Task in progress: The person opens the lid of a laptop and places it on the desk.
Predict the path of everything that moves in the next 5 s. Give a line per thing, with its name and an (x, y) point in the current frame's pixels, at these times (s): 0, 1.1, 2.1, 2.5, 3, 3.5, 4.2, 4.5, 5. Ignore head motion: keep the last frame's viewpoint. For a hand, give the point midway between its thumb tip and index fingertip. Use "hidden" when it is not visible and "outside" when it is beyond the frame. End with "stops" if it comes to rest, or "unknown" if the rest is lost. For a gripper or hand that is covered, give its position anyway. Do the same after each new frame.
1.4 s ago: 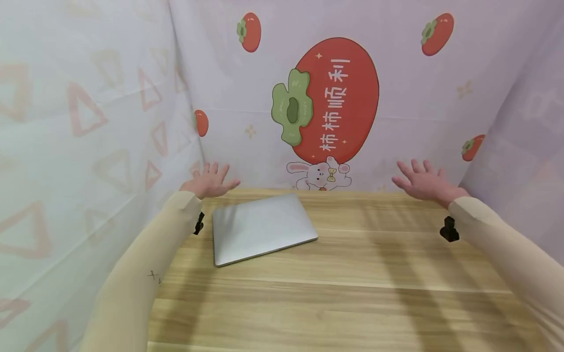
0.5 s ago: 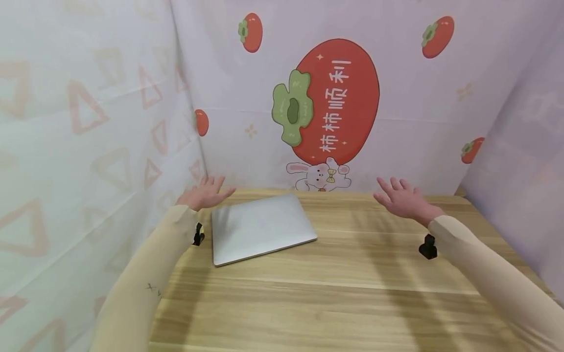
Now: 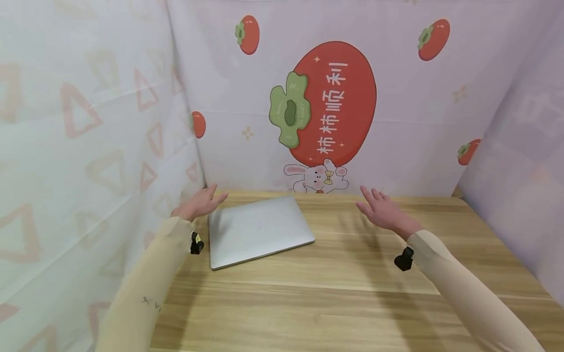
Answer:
silver laptop: (259, 231) (259, 231) (259, 232) (261, 233) (263, 233) (266, 234) (275, 236) (279, 238) (283, 240)
right hand: (360, 196) (325, 211) (310, 224) (310, 228) (311, 230) (315, 231) (325, 235) (328, 236) (331, 237)

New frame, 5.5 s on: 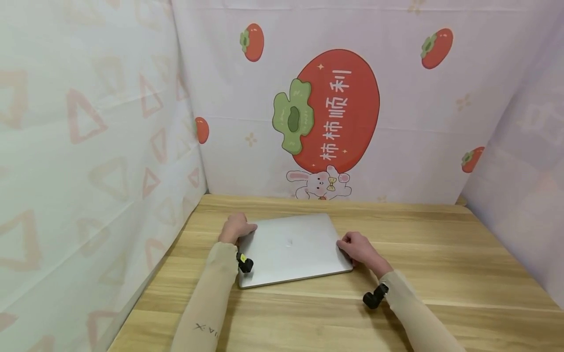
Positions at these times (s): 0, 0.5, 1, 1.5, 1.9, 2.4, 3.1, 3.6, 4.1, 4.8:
silver laptop: (292, 248) (298, 250) (300, 251) (306, 253) (310, 254) (319, 257) (326, 259) stops
left hand: (249, 230) (256, 231) (257, 230) (264, 231) (269, 230) (279, 233) (283, 232) (278, 236) (283, 239) (286, 259)
right hand: (341, 247) (349, 251) (349, 252) (356, 253) (359, 251) (367, 251) (374, 250) (375, 252) (367, 256) (341, 271)

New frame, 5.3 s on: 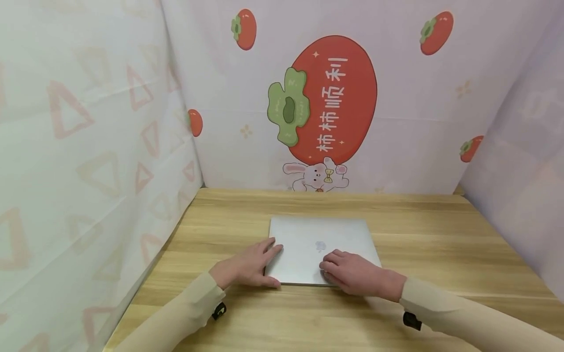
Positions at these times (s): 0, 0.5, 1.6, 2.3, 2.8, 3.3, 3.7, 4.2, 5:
left hand: (282, 266) (275, 266) (271, 265) stops
right hand: (324, 275) (314, 284) (310, 287) (310, 288) (310, 285) (309, 282) (311, 280) (313, 277) (319, 259)

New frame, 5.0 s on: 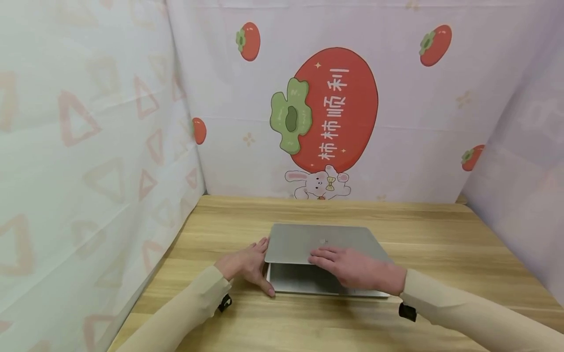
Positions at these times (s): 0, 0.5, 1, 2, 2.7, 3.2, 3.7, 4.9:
silver laptop: (325, 254) (326, 255) (325, 255) (325, 255) (325, 252) (325, 249) (325, 243) (325, 236)
right hand: (321, 267) (320, 263) (320, 256) (318, 243) (317, 224) (321, 215) (321, 201) (336, 180)

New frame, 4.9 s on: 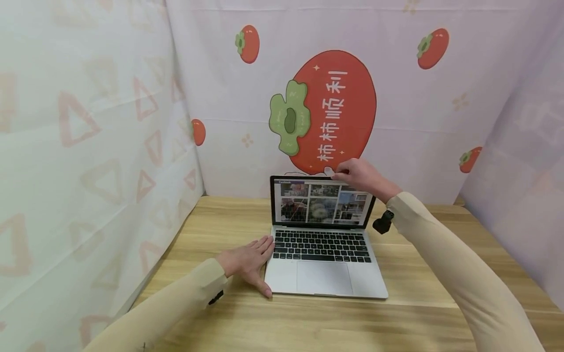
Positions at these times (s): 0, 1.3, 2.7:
right hand: (334, 181) (342, 172) (344, 167)

